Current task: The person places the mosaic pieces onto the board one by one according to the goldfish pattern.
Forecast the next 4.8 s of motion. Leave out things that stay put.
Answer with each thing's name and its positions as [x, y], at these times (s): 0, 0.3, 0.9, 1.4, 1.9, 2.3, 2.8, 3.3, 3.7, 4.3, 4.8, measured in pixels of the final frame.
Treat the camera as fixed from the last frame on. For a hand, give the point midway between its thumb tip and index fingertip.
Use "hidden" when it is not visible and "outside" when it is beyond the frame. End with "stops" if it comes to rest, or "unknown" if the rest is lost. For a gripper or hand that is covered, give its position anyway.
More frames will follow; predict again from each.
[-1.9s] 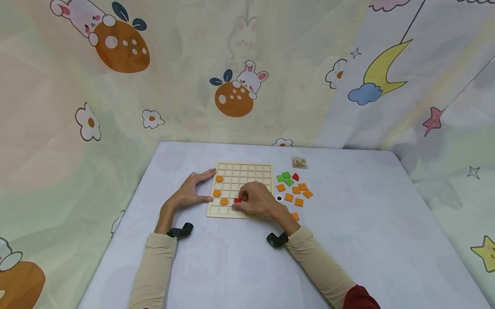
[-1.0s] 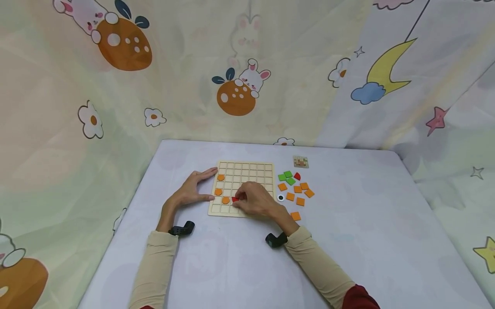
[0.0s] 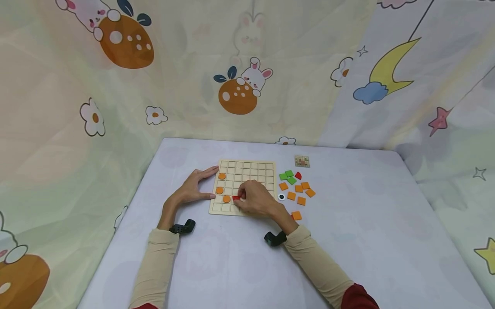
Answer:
right hand: [238, 202] [241, 203] [237, 201] [240, 200] [261, 195] [275, 195] [281, 197] [284, 198] [284, 199] [283, 197] [277, 197]

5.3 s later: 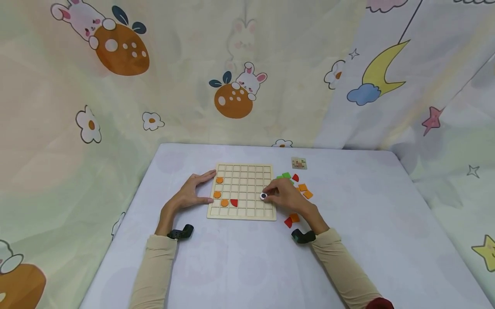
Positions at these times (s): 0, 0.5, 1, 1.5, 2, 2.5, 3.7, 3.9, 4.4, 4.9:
black and white eye piece: [264, 196] [254, 196] [247, 194] [240, 194] [235, 194] stops
right hand: [265, 199] [255, 198] [247, 196] [240, 195] [236, 195] [236, 195] [249, 191] [256, 191] [268, 191] [272, 191]

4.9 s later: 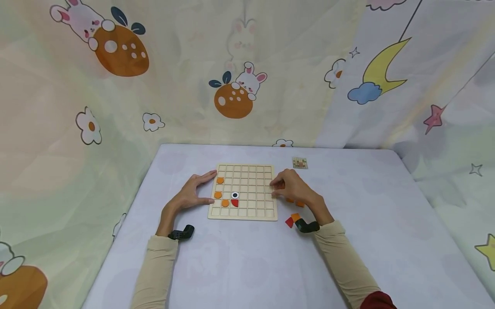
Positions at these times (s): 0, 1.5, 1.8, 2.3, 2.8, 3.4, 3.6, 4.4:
orange square mosaic piece: [290, 198] [290, 198] [291, 198] [290, 198] [290, 198] [284, 194] [281, 192] [266, 191]
right hand: [273, 191] [289, 198] [292, 200] [293, 200] [293, 200] [287, 196] [283, 195] [268, 193]

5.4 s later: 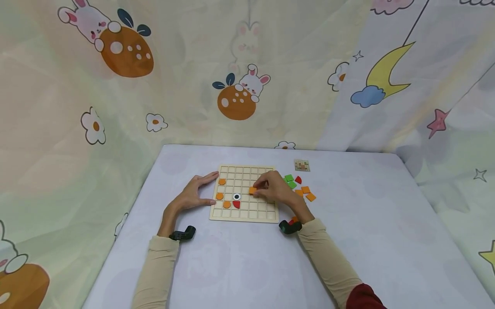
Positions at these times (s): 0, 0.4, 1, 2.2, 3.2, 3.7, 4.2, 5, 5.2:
orange square mosaic piece: [253, 191] [248, 190] [240, 189] stops
right hand: [254, 192] [250, 191] [241, 190] [241, 188] [295, 176] [300, 180] [300, 180] [297, 179] [294, 176]

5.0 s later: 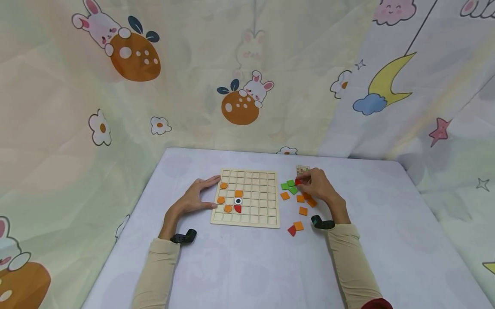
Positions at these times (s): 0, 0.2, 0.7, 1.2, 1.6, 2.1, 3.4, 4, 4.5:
red quarter-circle mosaic piece: [299, 182] [296, 179] [282, 179] [265, 180] [254, 182] [243, 184] [239, 185] stops
right hand: [299, 183] [296, 181] [282, 180] [266, 182] [255, 183] [244, 185] [239, 186] stops

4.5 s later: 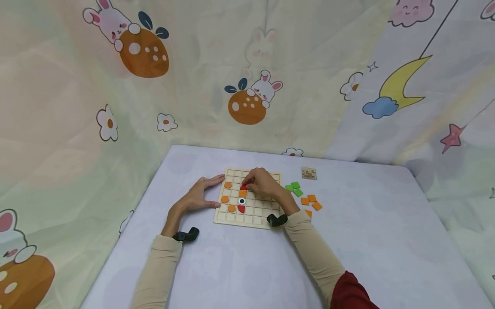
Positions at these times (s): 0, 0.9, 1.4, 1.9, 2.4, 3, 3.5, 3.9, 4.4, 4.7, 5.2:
orange square mosaic piece: [305, 202] [305, 202] [305, 202] [305, 202] [305, 202] [305, 201] [306, 199] [299, 196] [288, 197] [282, 199] [270, 206]
right hand: [245, 186] [254, 184] [274, 186] [288, 187] [297, 192] [307, 203] [307, 201] [301, 199] [291, 200] [284, 202] [272, 209]

